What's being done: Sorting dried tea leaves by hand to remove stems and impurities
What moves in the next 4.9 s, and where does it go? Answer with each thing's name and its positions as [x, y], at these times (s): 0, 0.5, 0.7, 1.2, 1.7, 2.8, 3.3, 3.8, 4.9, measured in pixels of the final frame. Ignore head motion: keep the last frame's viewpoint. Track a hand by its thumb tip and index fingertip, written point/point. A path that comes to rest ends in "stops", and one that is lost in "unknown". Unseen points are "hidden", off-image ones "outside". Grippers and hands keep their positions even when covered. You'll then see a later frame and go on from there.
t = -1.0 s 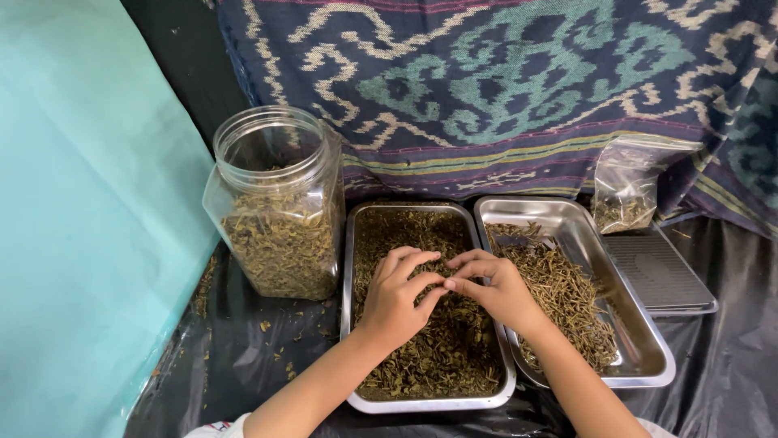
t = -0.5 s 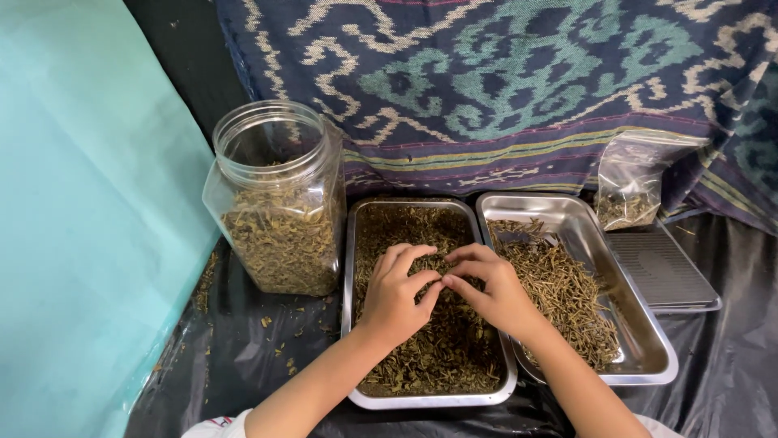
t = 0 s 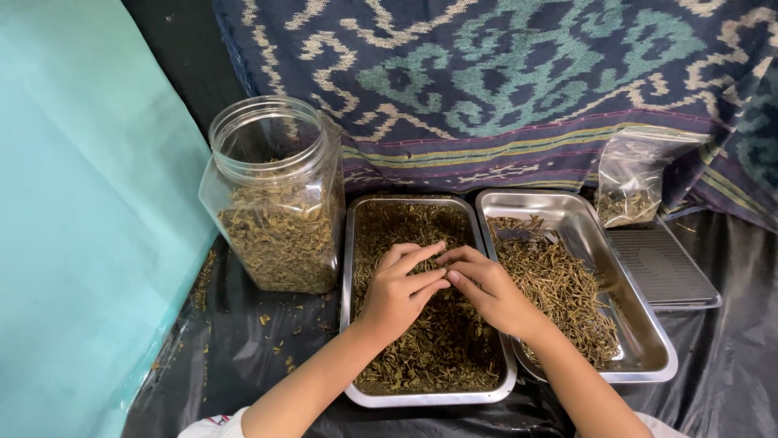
pinch of dried tea leaves: [446, 274] [450, 275] [448, 265] [255, 140] [264, 156] hidden hidden hidden hidden
left hand: [446, 278]/[445, 271] [451, 281]/[454, 268] [448, 266]/[444, 262] [251, 139]/[248, 126] [249, 135]/[264, 133] [252, 141]/[263, 148] [251, 143]/[263, 148] [303, 150]/[288, 136] [447, 279]/[445, 271]
right hand: [452, 265]/[438, 283] [453, 276]/[430, 292] [451, 270]/[433, 287] [436, 303]/[436, 288] [439, 303]/[441, 296] [438, 305]/[443, 294] [442, 295]/[445, 287] [456, 274]/[454, 266] [450, 276]/[440, 276]

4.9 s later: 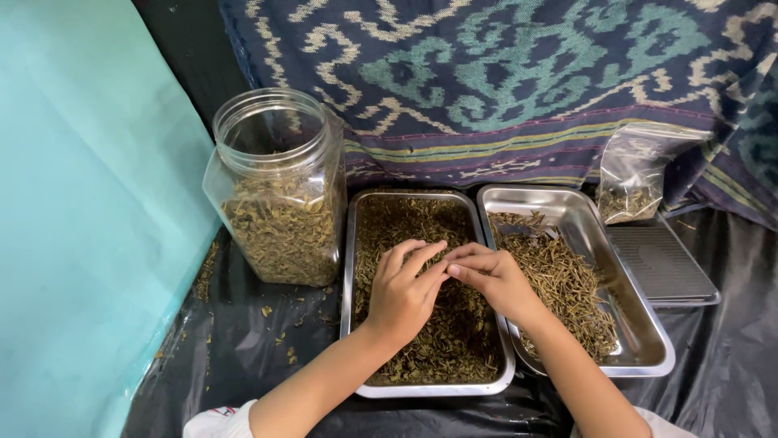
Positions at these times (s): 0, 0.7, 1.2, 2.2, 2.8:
pinch of dried tea leaves: [447, 269] [451, 273] [444, 266] [263, 129] [267, 125]
left hand: [446, 271]/[445, 264] [447, 271]/[445, 267] [439, 268]/[439, 264] [262, 128]/[258, 129] [257, 133]/[263, 121]
right hand: [449, 269]/[440, 269] [455, 274]/[434, 276] [449, 269]/[439, 264] [446, 297]/[449, 277] [444, 295]/[447, 285]

